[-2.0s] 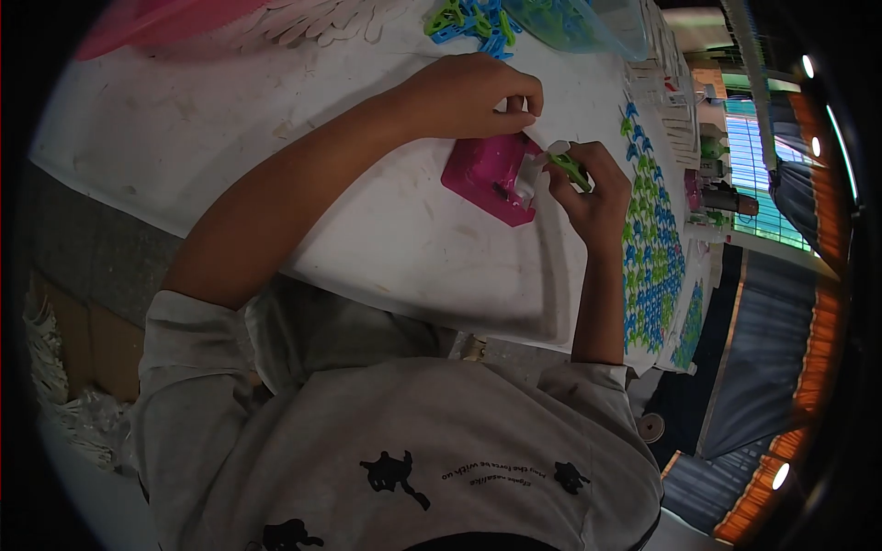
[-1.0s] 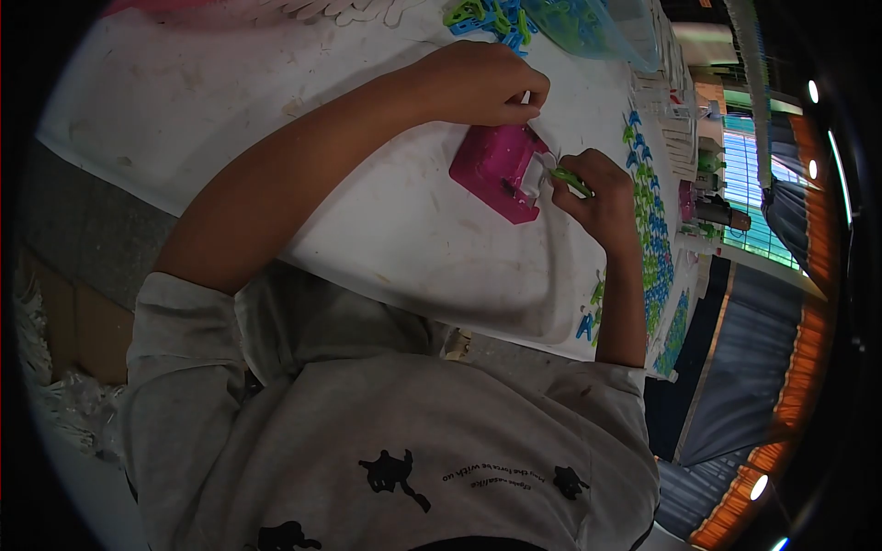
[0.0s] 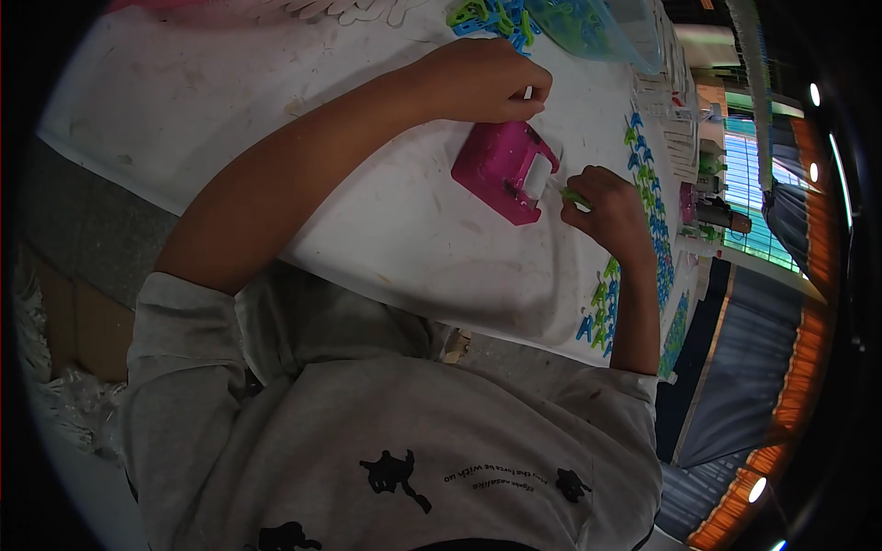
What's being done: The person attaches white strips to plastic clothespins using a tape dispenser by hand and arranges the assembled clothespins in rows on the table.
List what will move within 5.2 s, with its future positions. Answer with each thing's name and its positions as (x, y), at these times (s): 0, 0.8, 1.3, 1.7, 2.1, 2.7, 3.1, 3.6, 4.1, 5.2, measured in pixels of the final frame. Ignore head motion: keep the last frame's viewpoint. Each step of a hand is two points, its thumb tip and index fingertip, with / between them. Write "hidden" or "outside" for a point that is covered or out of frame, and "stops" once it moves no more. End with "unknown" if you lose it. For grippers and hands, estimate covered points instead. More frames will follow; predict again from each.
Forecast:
green clothespin: (576, 200) (628, 154) (622, 159) (621, 162) (626, 158) stops
white strip: (555, 187) (603, 158) (621, 147) (619, 149) (626, 145) (631, 146) (630, 145) (629, 144) hidden hidden
left hand: (534, 108)/(528, 103) (538, 111)/(534, 102) (535, 108)/(534, 102) (533, 108)/(533, 102) (536, 111)/(537, 103) (536, 111)/(537, 105) (538, 113)/(538, 106) (520, 35)/(518, 25) (430, 42)/(433, 28) (569, 169)/(590, 157)
right hand: (572, 205)/(579, 195) (629, 155)/(628, 160) (624, 160)/(624, 168) (620, 165)/(620, 175) (624, 168)/(622, 173) (625, 166)/(622, 174) (626, 165)/(624, 173) (626, 165)/(626, 172) (640, 164)/(643, 174) (558, 176)/(572, 166)

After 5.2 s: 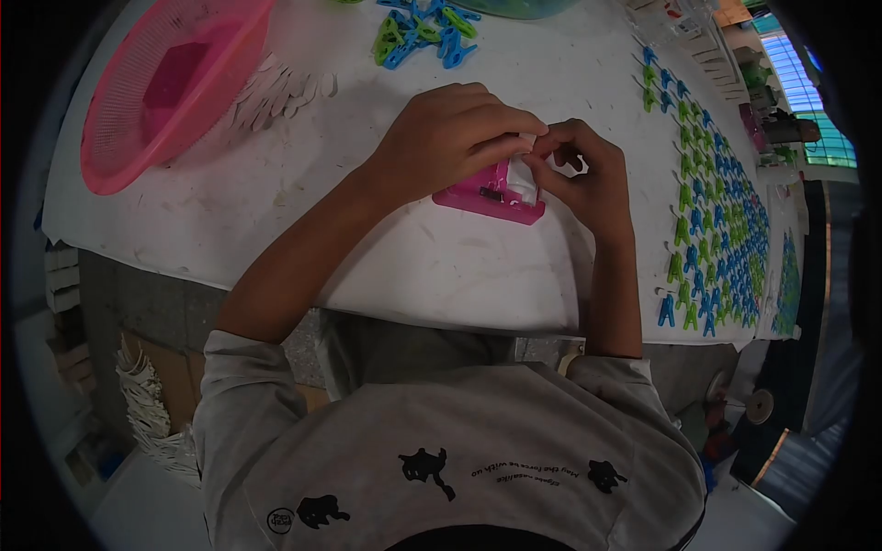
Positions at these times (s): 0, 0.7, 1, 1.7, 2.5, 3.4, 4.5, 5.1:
blue clothespin: (459, 55) (459, 55) (459, 55) (459, 55) (459, 55) (494, 85) (583, 87) (551, 110)
white strip: (525, 141) (517, 152) (522, 155) (542, 163) (512, 136) (465, 52) (500, 98) (512, 106)
left hand: (522, 150)/(535, 127) (507, 156)/(514, 141) (504, 157)/(512, 145) (511, 163)/(509, 155) (508, 159)/(501, 139) (459, 61)/(449, 53) (490, 103)/(479, 91) (499, 114)/(496, 97)
right hand: (531, 160)/(539, 143) (539, 169)/(534, 151) (548, 174)/(541, 156) (568, 173)/(556, 154) (512, 146)/(507, 110) (476, 61)/(482, 51) (603, 101)/(613, 77) (579, 113)/(581, 87)

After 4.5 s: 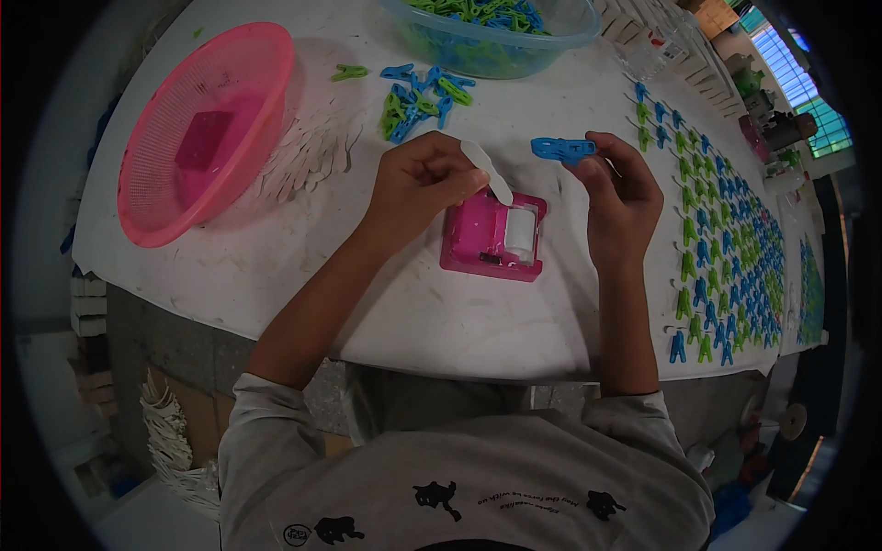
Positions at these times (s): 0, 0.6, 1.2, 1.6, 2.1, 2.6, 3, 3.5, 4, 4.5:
blue clothespin: (562, 149) (531, 177) (526, 179) (526, 179) (524, 180) (512, 198) (509, 200) (506, 189) (504, 189) (506, 202)
white strip: (487, 172) (497, 179) (499, 182) (498, 182) (496, 183) (494, 192) (497, 191) (498, 182) (497, 181) (501, 193)
left hand: (478, 178)/(468, 168) (486, 188)/(482, 172) (483, 191)/(477, 177) (486, 191)/(481, 174) (484, 192)/(479, 174) (484, 202)/(482, 184) (485, 201)/(486, 186) (483, 200)/(487, 173) (482, 199)/(486, 172) (486, 209)/(493, 185)
right hand: (579, 161)/(588, 134) (557, 177)/(559, 151) (549, 182)/(553, 152) (549, 183)/(553, 151) (546, 184)/(550, 152) (524, 210)/(518, 180) (512, 207)/(515, 187) (514, 193)/(514, 177) (511, 192)/(512, 178) (513, 205)/(517, 187)

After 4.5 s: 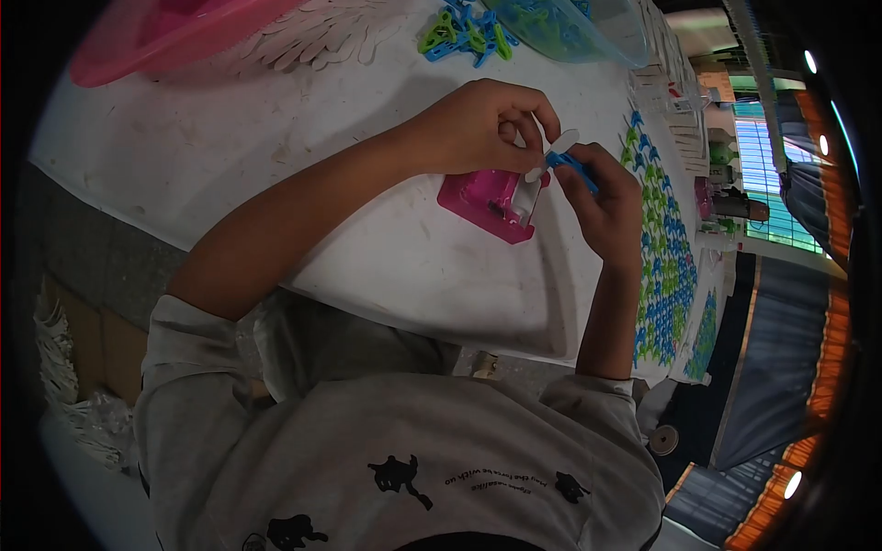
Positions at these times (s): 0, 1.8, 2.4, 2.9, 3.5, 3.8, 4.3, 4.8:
blue clothespin: (571, 168) (552, 208) (557, 213) (610, 198) (641, 191) (632, 211) (658, 218) (652, 200)
white strip: (550, 156) (540, 199) (546, 203) (608, 188) (633, 177) (622, 196) (652, 202) (643, 186)
left hand: (534, 164)/(549, 146) (510, 134)/(509, 128) (507, 138)/(506, 132) (516, 143)/(522, 134) (537, 129)/(556, 112) (530, 115)/(547, 102) (531, 118)/(544, 111) (527, 118)/(539, 109)
right hand: (556, 171)/(561, 157) (553, 212)/(552, 192) (562, 218)/(563, 202) (610, 203)/(609, 195) (627, 191)/(618, 190) (618, 208)/(614, 212) (649, 212)/(645, 218) (644, 192)/(642, 205)

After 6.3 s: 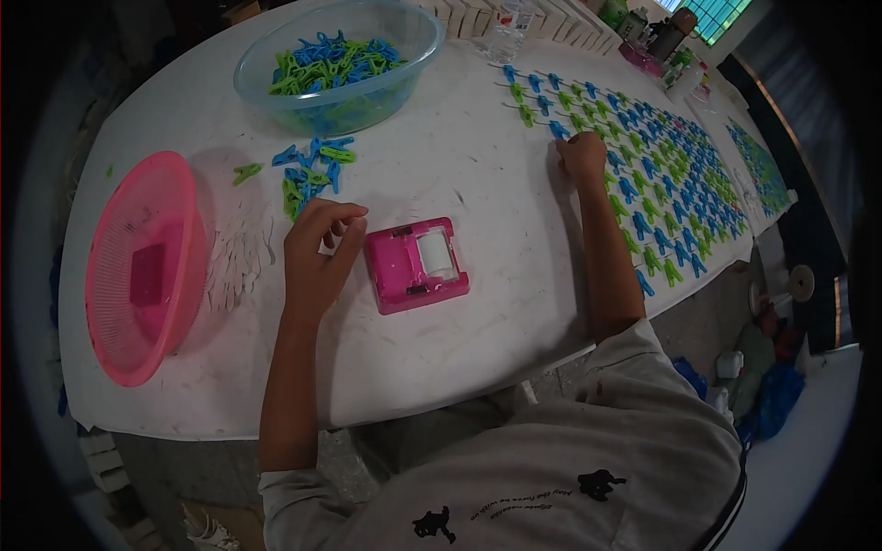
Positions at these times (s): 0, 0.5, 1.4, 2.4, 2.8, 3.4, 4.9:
white strip: hidden hidden hidden (402, 218) (397, 232) (413, 239) (437, 236)
left hand: (360, 223)/(361, 214) (359, 223)/(360, 214) (263, 254)/(250, 243) (363, 239)/(375, 223) (387, 243)/(386, 215) (406, 245)/(404, 227) (412, 260)/(405, 253)
right hand: (558, 143)/(565, 155) (558, 142)/(565, 143) (547, 134)/(559, 143) (429, 216)/(422, 207) (433, 233)/(423, 224) (429, 253)/(421, 234) (451, 234)/(429, 216)

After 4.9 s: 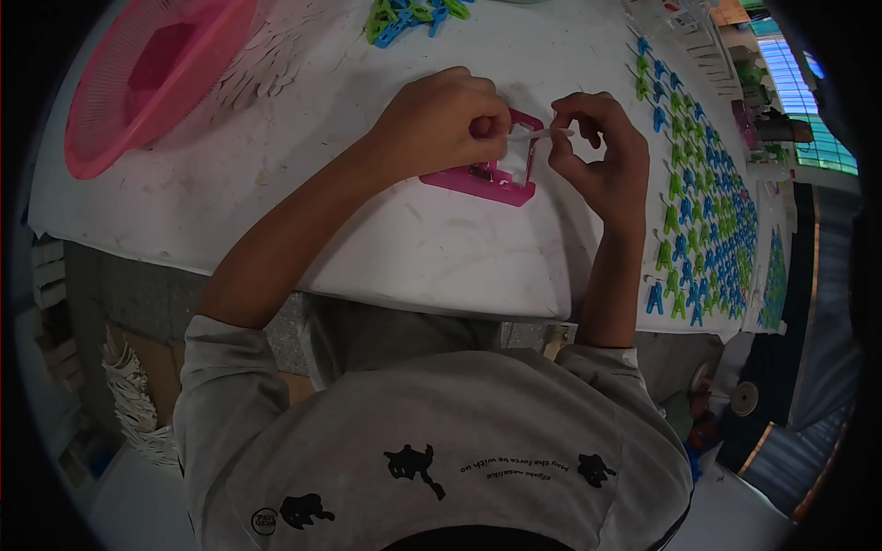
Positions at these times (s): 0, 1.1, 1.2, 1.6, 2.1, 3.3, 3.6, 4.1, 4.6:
blue clothespin: (390, 33) hidden hidden hidden (497, 63) (545, 116) (545, 117) (545, 118) (545, 127)
white strip: (540, 134) (472, 45) (441, 19) (427, 14) (451, 32) (522, 93) (522, 98) (522, 97) (516, 110)
left hand: (493, 142)/(489, 131) (474, 70)/(474, 56) (446, 39)/(450, 24) (423, 27)/(432, 20) (441, 36)/(437, 34) (491, 105)/(521, 70) (492, 108)/(522, 78) (494, 107)/(520, 77) (487, 90)/(512, 66)
right hand: (556, 141)/(553, 108) (544, 57)/(547, 8) (503, 31)/outside (439, 40)/(448, 13) (501, 60)/(498, 44) (540, 131)/(541, 103) (539, 131)/(541, 101) (537, 132)/(539, 102) (530, 137)/(541, 113)

